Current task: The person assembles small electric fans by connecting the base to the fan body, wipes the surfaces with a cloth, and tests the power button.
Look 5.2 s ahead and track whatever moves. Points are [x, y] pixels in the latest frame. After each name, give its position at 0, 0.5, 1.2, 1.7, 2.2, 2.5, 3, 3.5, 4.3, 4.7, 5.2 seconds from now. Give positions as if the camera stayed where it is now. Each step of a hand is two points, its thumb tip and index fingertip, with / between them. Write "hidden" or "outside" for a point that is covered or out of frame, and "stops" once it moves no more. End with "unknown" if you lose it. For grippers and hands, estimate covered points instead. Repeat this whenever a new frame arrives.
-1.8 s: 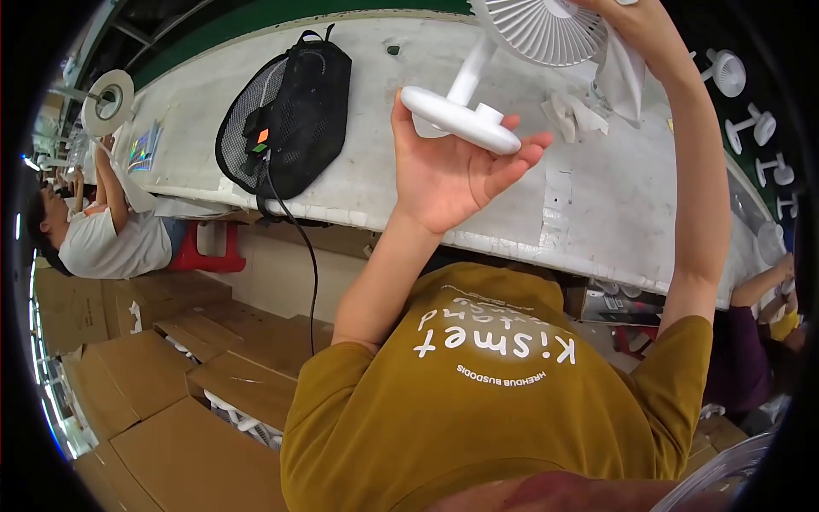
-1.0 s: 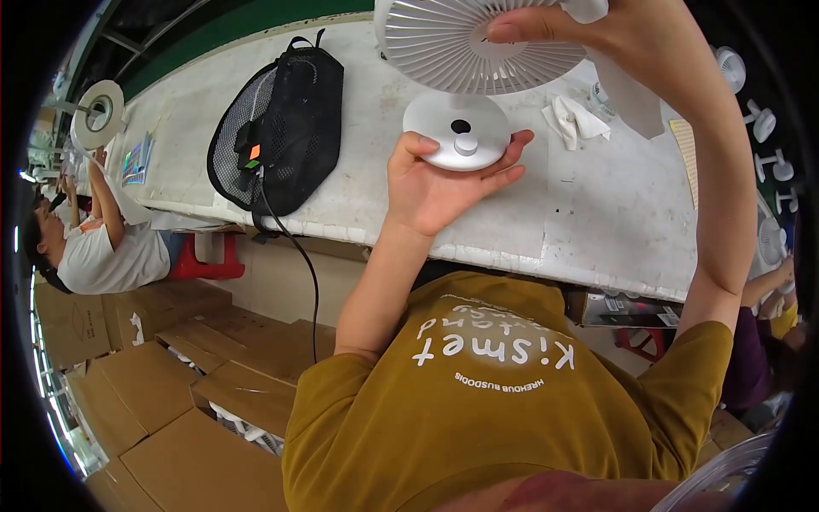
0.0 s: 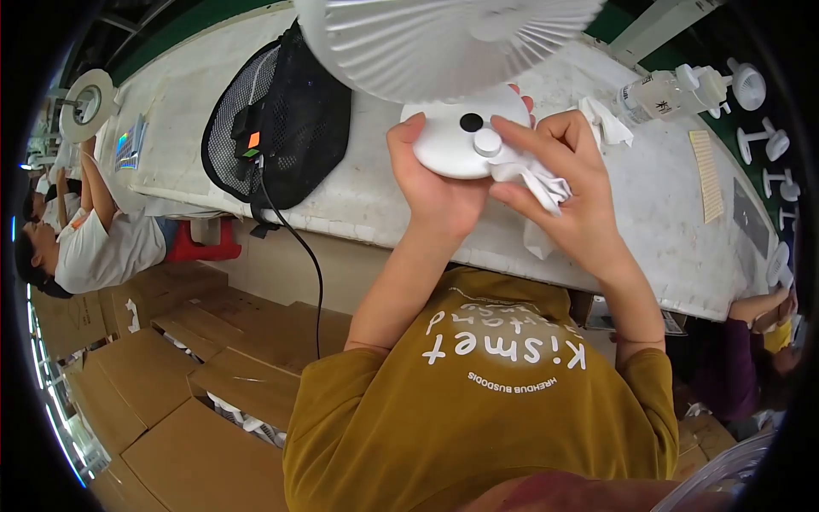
white desk fan: [454, 70] [501, 93] [471, 65] [473, 75] [477, 76] [475, 75] [510, 33] outside outside stops
white desk fan: [745, 84] [745, 84] [745, 84] [745, 84] [745, 84] [745, 84] [745, 84] [745, 84] [725, 75] [769, 142] [700, 259]
large white cloth: [537, 195] [543, 218] [534, 222] [533, 230] [541, 230] [543, 230] [713, 64] outside [732, 121] [778, 209] [732, 332]
left hand: [423, 118]/[475, 85] [454, 132]/[489, 97] [459, 132]/[422, 90] [480, 164]/[412, 110] [476, 163]/[416, 105] [463, 154]/[421, 98] [428, 96]/[466, 71] [465, 119]/[460, 95] [442, 103]/[439, 85] [470, 115]/[470, 95] [595, 140]/[621, 151]
right hand: [499, 193]/[494, 137] [523, 190]/[526, 161] [524, 169]/[521, 111] [532, 173]/[522, 113] [536, 179]/[520, 126] [540, 180]/[530, 122] unknown

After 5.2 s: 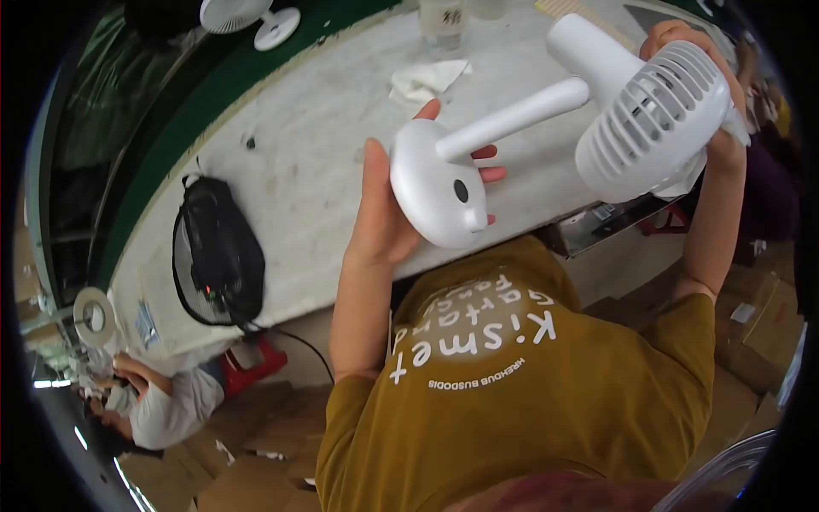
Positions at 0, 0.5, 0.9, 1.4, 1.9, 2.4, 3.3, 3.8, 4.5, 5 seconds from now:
white desk fan: [563, 128] [513, 175] [505, 162] [456, 118] [402, 140] [356, 147] [308, 177] [346, 201] [331, 161] [296, 197]
large white cloth: [697, 164] [698, 185] [587, 198] [472, 216] [459, 237] [479, 164] [357, 164] [357, 176] [354, 165] [327, 210]
left hand: [368, 136]/[431, 104] [349, 192]/[416, 151] [354, 181]/[398, 140] [337, 182]/[377, 140] [322, 200]/[355, 159] [337, 182]/[373, 135] [365, 174]/[449, 148] [375, 182]/[473, 197] [335, 231]/[356, 202] [368, 268]/[304, 224]
right hand: [653, 105]/[654, 18] [598, 176]/[613, 46] [602, 108]/[612, 32] [453, 188]/[439, 176] [439, 225]/[424, 195] [503, 99]/[488, 86] [361, 117]/[343, 122] [344, 207]/[355, 190] [329, 149]/[322, 147] [285, 177]/[300, 160]

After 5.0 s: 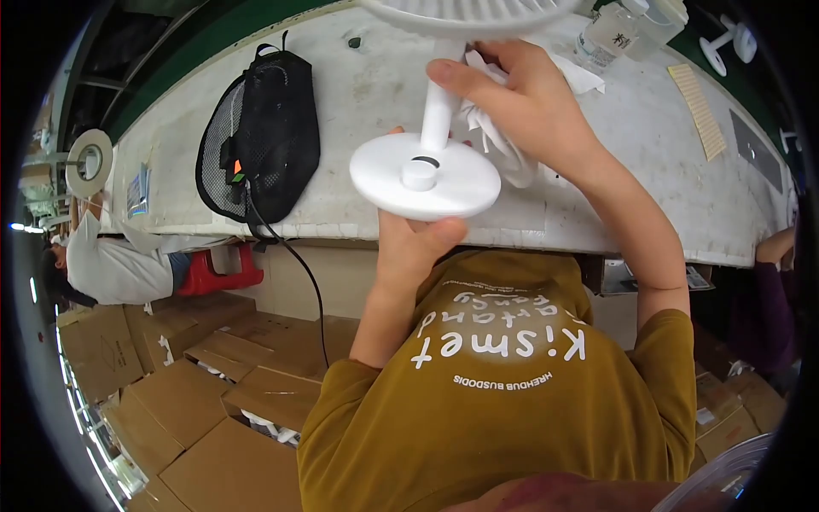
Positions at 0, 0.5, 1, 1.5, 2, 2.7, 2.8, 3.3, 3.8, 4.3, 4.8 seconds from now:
white desk fan: [439, 96] [468, 116] [468, 123] [480, 130] [473, 120] [468, 127] [469, 128] [468, 125] [463, 127] [466, 125] [465, 120]
large white cloth: [496, 128] [533, 132] [523, 156] [510, 154] [580, 205] stops
small white cloth: [580, 77] [580, 77] [580, 77] [580, 77] [580, 77] [481, 130] [484, 126] [503, 110] [493, 111] [500, 92] [514, 90]
left hand: [471, 213]/[398, 133] [393, 169]/[497, 149] [381, 176]/[500, 152] [412, 175]/[495, 158] [400, 176]/[510, 163] [411, 177]/[511, 160] [411, 176]/[510, 161] [409, 176]/[512, 160] [409, 177]/[502, 152] [399, 180]/[508, 157] [404, 179]/[509, 163]
right hand: [442, 69]/[448, 66] [480, 94]/[492, 90] [514, 153]/[507, 140] [500, 160]/[469, 143] [599, 93]/[597, 74] [506, 161]/[485, 157] [507, 156]/[486, 149] [507, 153]/[483, 151] [491, 161]/[468, 159] [479, 110]/[458, 109] [502, 117]/[485, 107]

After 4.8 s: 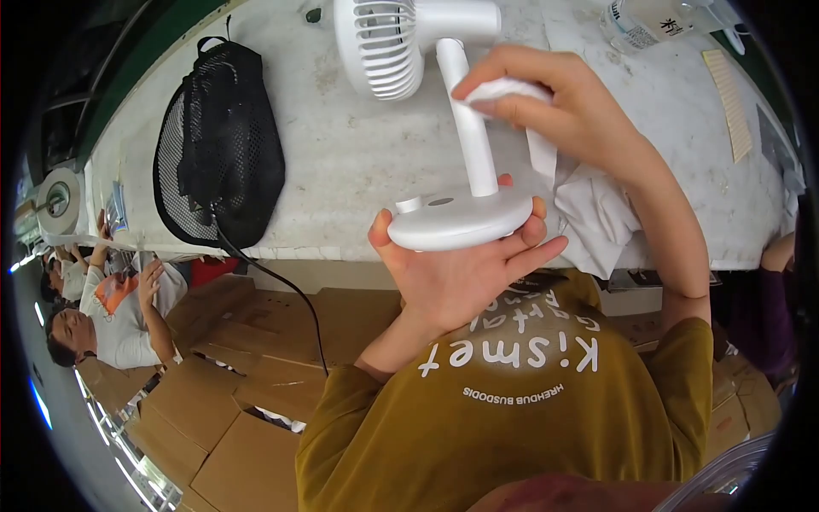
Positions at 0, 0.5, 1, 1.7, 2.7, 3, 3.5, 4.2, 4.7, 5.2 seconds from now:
white desk fan: [450, 122] [464, 100] [526, 90] [536, 102] [564, 52] [587, 63] [513, 91] [487, 115] [483, 139] [484, 124]
large white cloth: [596, 220] [596, 220] [596, 220] [596, 220] [596, 220] [596, 220] [596, 220] [617, 233] [593, 227] [590, 199]
small white cloth: [522, 109] [598, 85] hidden hidden hidden hidden hidden hidden hidden hidden
left hand: [380, 203]/[508, 177] [405, 215]/[511, 171] [494, 206]/[361, 211] [499, 238]/[371, 160] [580, 244]/[442, 49] [597, 221]/[486, 37] [566, 173]/outside [546, 190]/[523, 75] [558, 210]/[516, 68] [553, 198]/[507, 76]
right hand: [501, 122]/[478, 109] [590, 95]/[563, 73] unknown

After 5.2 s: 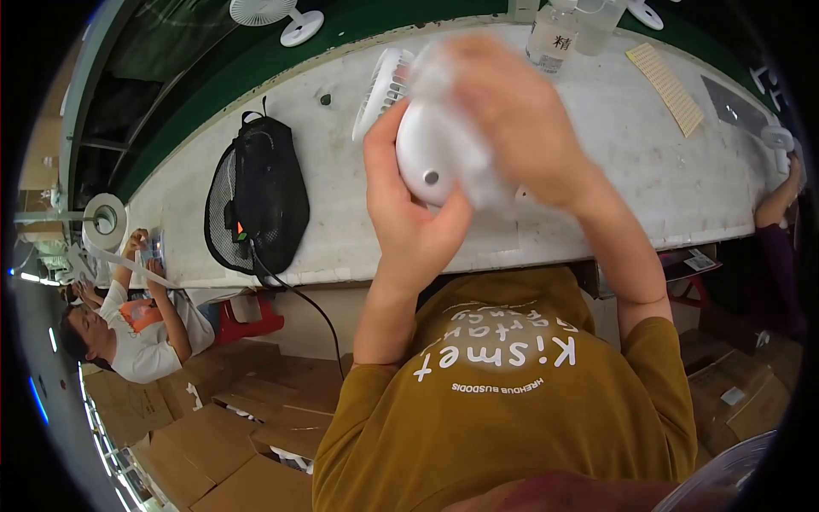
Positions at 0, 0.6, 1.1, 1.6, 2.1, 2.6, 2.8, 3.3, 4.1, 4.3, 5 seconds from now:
white desk fan: [416, 128] [419, 98] [337, 108] [359, 97] [403, 108] [425, 96] [427, 90] outside outside stops
white desk fan: [644, 13] [644, 13] [644, 13] [644, 13] [644, 13] [644, 13] [644, 13] [644, 13] [644, 13] [644, 13] [753, 74]
large white cloth: [461, 134] [524, 142] [496, 181] [445, 196] [456, 172] [543, 170] stops
left hand: [477, 169]/[420, 99] [480, 210]/[409, 149] [392, 131]/[407, 125] [444, 173]/[417, 134] [436, 147]/[414, 111] [396, 127]/[396, 105] [389, 115]/[393, 108] [420, 136]/[411, 109] [406, 166]/[410, 148] [408, 162]/[414, 145] [427, 148]/[432, 136]
right hand: [502, 38]/[463, 46] [526, 95]/[513, 66] [519, 134]/[484, 130] [444, 137]/[424, 93] [458, 91]/[466, 81] [544, 97]/[528, 33] [500, 104]/[506, 21] outside outside outside unknown

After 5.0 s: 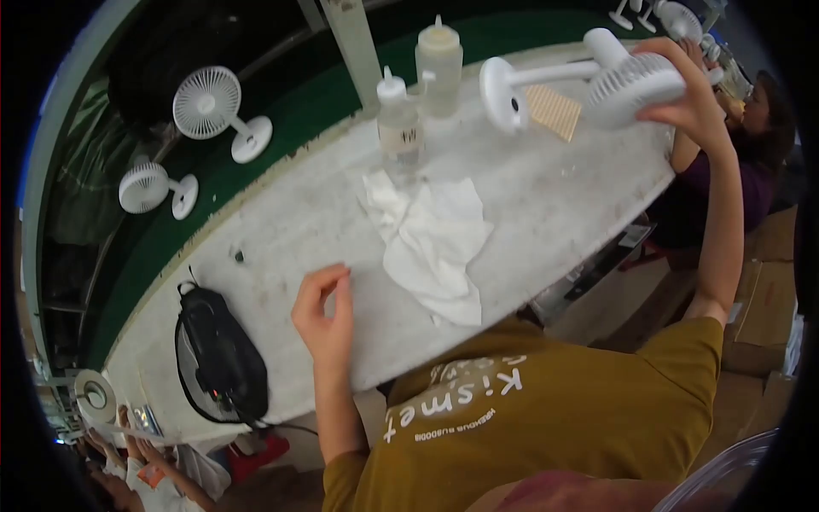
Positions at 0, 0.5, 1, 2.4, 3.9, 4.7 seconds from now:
white desk fan: [591, 84] [499, 271] [460, 258] [474, 285] [476, 273] [470, 331]
left hand: [342, 287]/[341, 275] [370, 294]/[399, 268] [351, 293]/[430, 285] [415, 338]/[328, 300] [445, 383]/[373, 300] [389, 319]/[373, 289]
right hand: [640, 117]/[639, 63] [596, 261]/[587, 191] [564, 205]/[533, 145] [610, 165]/[551, 132] [535, 175]/[532, 139] [421, 280]/[374, 259]

